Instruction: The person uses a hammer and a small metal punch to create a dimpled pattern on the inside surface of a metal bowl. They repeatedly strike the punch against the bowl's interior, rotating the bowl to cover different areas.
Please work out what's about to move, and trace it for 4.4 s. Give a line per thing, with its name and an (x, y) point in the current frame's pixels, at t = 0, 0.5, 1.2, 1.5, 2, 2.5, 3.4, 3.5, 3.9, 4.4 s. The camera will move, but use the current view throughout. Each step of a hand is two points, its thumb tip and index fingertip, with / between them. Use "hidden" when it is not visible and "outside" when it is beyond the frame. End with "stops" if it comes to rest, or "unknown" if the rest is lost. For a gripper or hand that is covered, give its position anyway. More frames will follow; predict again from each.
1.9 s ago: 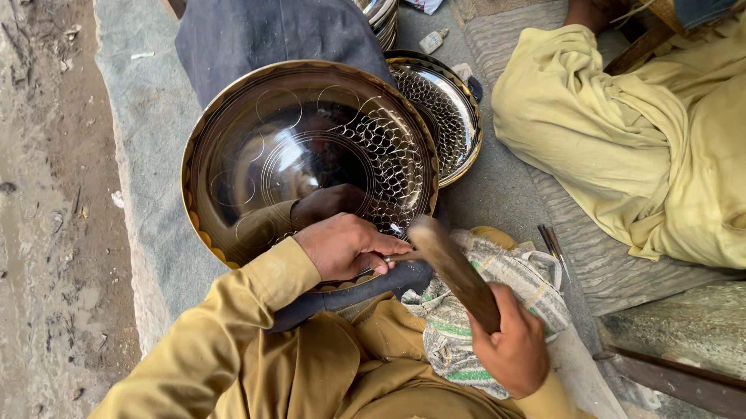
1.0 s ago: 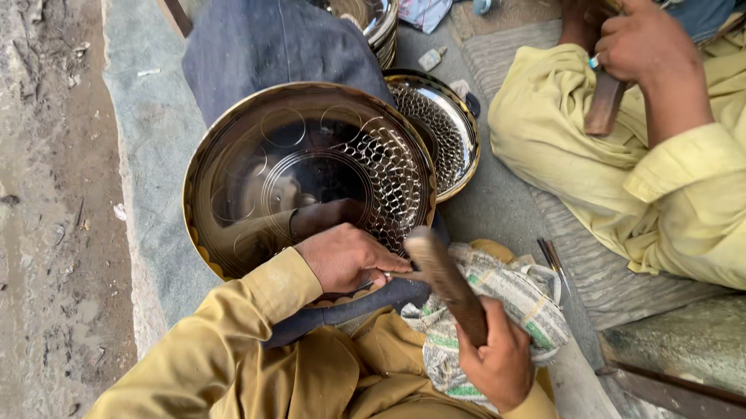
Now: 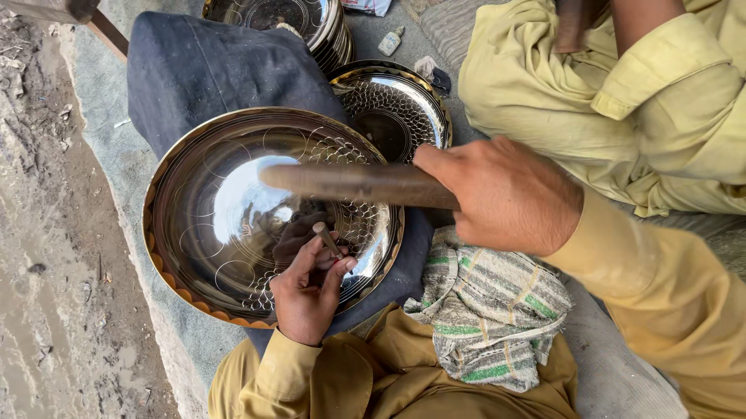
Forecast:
wooden mallet stick: (373, 185) (449, 266) (451, 273) (459, 244) (400, 192) (413, 211) (465, 262) (475, 277) (427, 261) (408, 206)
small metal punch: (329, 241) (372, 252) (391, 270) (367, 249) (318, 246) (347, 237) (389, 262) (390, 266) (365, 254) (313, 246)
left hand: (347, 260)/(327, 233) (375, 277)/(385, 244) (371, 281)/(391, 258) (363, 271)/(364, 240) (340, 261)/(317, 240) (357, 262)/(349, 229) (370, 276)/(402, 255) (367, 274)/(397, 257) (350, 271)/(370, 241) (337, 258)/(316, 247)
right hand: (461, 202)/(433, 167) (478, 306)/(477, 266) (464, 310)/(474, 286) (473, 288)/(486, 271) (462, 236)/(449, 185) (486, 249)/(474, 208) (474, 304)/(490, 277) (471, 307)/(489, 282) (466, 303)/(463, 265) (474, 249)/(460, 201)

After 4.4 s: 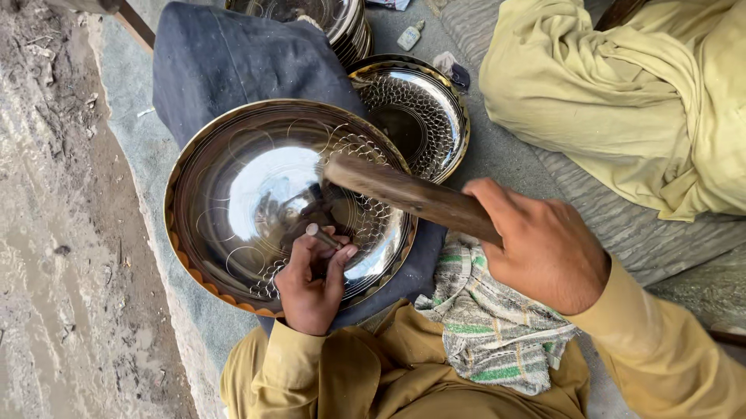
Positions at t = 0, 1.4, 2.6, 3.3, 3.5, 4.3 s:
large shiny metal bowl with gold rim: (291, 207) (298, 193) (291, 197) stops
wooden mallet stick: (420, 198) (434, 239) (402, 199) (443, 264) (440, 253) (402, 193)
small metal punch: (324, 237) (373, 236) (337, 227) (390, 245) (384, 236) (332, 242)
left hand: (347, 250)/(327, 238) (368, 245)/(378, 219) (346, 241)/(337, 216) (364, 254)/(398, 238) (365, 252)/(384, 228) (352, 263)/(327, 232)
right hand: (486, 241)/(472, 193) (476, 278)/(472, 248) (495, 230)/(475, 196) (462, 312)/(471, 280) (466, 298)/(473, 273) (463, 233)/(448, 185)

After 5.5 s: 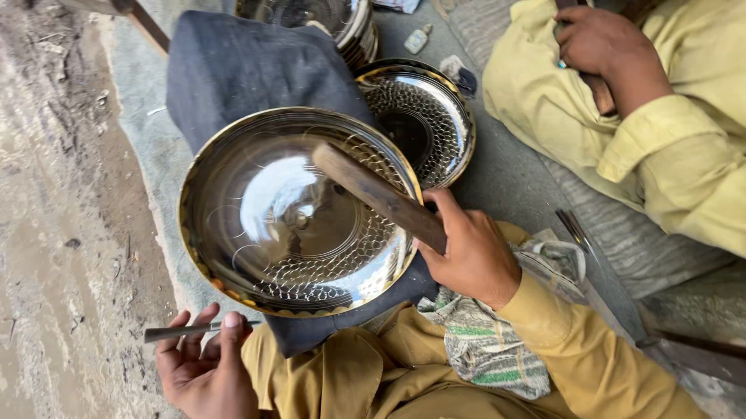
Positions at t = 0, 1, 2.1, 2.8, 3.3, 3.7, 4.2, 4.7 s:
large shiny metal bowl with gold rim: (300, 212) (306, 214) (332, 265) (302, 217) (294, 224) (292, 224) (294, 215) (290, 220)
wooden mallet stick: (385, 199) (446, 190) (524, 150) (385, 144) (449, 198) (455, 204) (413, 222) (415, 222)
small metal punch: (192, 331) (190, 303) hidden (197, 350) (347, 220) (356, 233) (356, 234) (348, 239)
left hand: (231, 320)/(187, 315) (225, 300)/(189, 288) (232, 326)/(222, 307) (218, 340)/(194, 333) (353, 246)/(351, 202) (354, 252)/(360, 220) (354, 251)/(357, 225) (346, 253)/(355, 226)
right hand: (417, 241)/(423, 196) (510, 220)/(506, 205) (466, 221)/(477, 205) (400, 197)/(413, 160) (452, 255)/(470, 205) (474, 245)/(480, 203) (467, 265)/(451, 224) (456, 264)/(446, 227)

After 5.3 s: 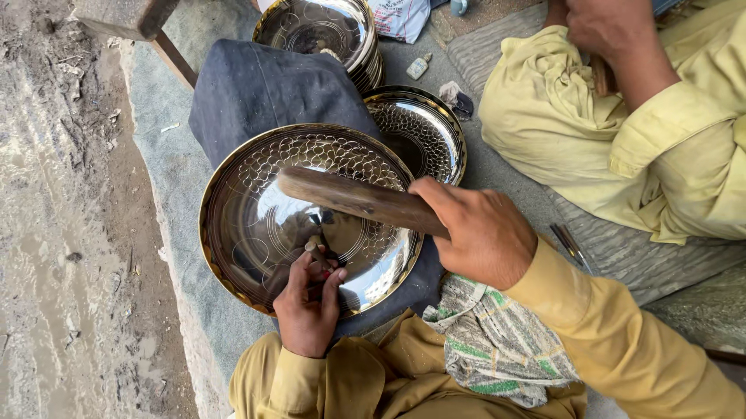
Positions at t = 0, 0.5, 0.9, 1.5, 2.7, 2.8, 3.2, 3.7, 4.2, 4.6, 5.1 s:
wooden mallet stick: (371, 201) (387, 233) (407, 242) (414, 244) (441, 231) (425, 238) (431, 235) (385, 196) (380, 202) (418, 225) (410, 219)
small metal punch: (317, 256) (335, 259) (353, 253) hidden (366, 241) (367, 239) (354, 237) (319, 253) (335, 247) (357, 254) (358, 255)
left hand: (337, 272)/(315, 250) (343, 274)/(327, 246) (352, 277)/(349, 243) (334, 271)/(338, 246) (354, 256)/(366, 228) (357, 258)/(367, 232) (349, 250)/(352, 228) (337, 268)/(315, 246) (340, 271)/(333, 238) (349, 276)/(355, 243) (337, 266)/(339, 233)
right hand: (431, 231)/(414, 190) (458, 243)/(424, 218) (469, 275)/(440, 234) (437, 289)/(445, 268) (472, 279)/(472, 232) (470, 286)/(462, 239) (468, 284)/(463, 243) (444, 229)/(428, 188) (445, 238)/(429, 199) (450, 278)/(453, 256) (427, 266)/(444, 230)

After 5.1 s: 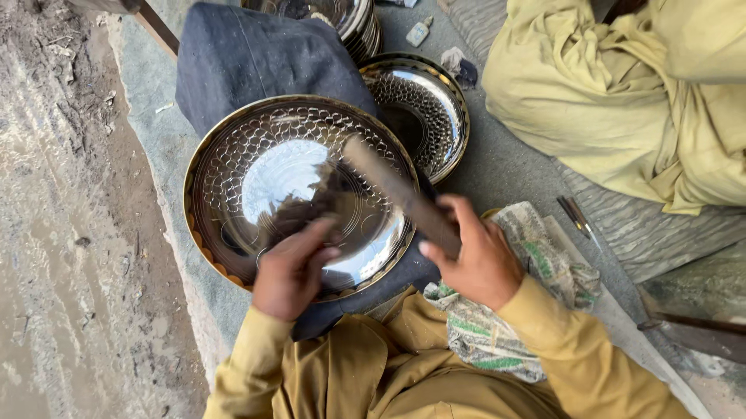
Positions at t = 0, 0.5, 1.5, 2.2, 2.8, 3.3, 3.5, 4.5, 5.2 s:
wooden mallet stick: (406, 199) (432, 208) (319, 213) (456, 236) (423, 257) (331, 198) (292, 212) (322, 207) (425, 229)
small metal punch: (353, 239) (354, 240) (305, 249) (361, 230) (367, 243) (311, 242) (299, 246) (311, 240) (358, 229)
left hand: (332, 251)/(331, 218) (352, 262)/(357, 228) (333, 254)/(312, 256) (358, 249)/(370, 214) (354, 257)/(380, 232) (328, 251)/(314, 239) (326, 250)/(307, 245) (333, 245)/(317, 242) (351, 245)/(357, 216)
right hand: (425, 247)/(442, 209) (443, 264)/(458, 223) (385, 197)/(372, 180) (457, 290)/(475, 256) (449, 305)/(449, 264) (427, 217)/(404, 186) (391, 214)/(369, 189) (398, 188)/(388, 181) (460, 281)/(461, 249)

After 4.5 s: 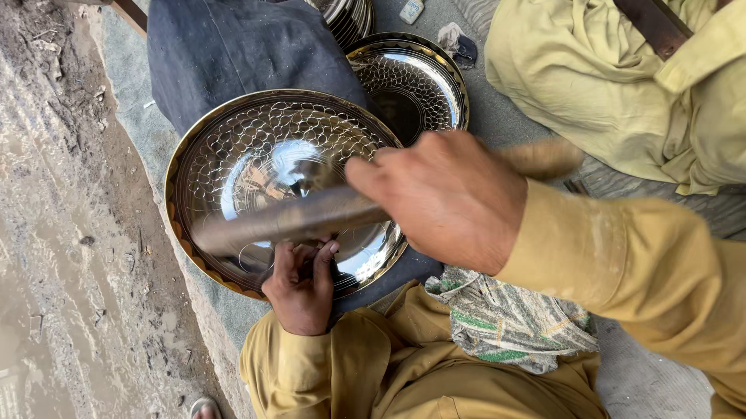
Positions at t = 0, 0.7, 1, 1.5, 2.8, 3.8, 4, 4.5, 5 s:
wooden mallet stick: (309, 214) (424, 226) (422, 231) (405, 237) (282, 215) (413, 258) (451, 223) (446, 248) (336, 215)
small metal punch: (305, 242) (354, 230) (364, 238) (349, 240) (293, 252) (373, 254) (361, 237) (366, 243) (306, 246)
left hand: (329, 246)/(312, 243) (347, 247)/(352, 217) (353, 258)/(365, 227) (350, 257)/(349, 225) (329, 252)/(307, 254) (354, 265)/(378, 240) (355, 257)/(367, 223) (349, 256)/(366, 232) (321, 256)/(309, 245)
right hand: (390, 190)/(379, 183) (462, 279)/(463, 246) (464, 279)/(462, 242) (463, 278)/(451, 241) (344, 202)/(335, 177) (447, 301)/(456, 276) (458, 283)/(475, 257) (455, 291)/(464, 268) (432, 217)/(400, 198)

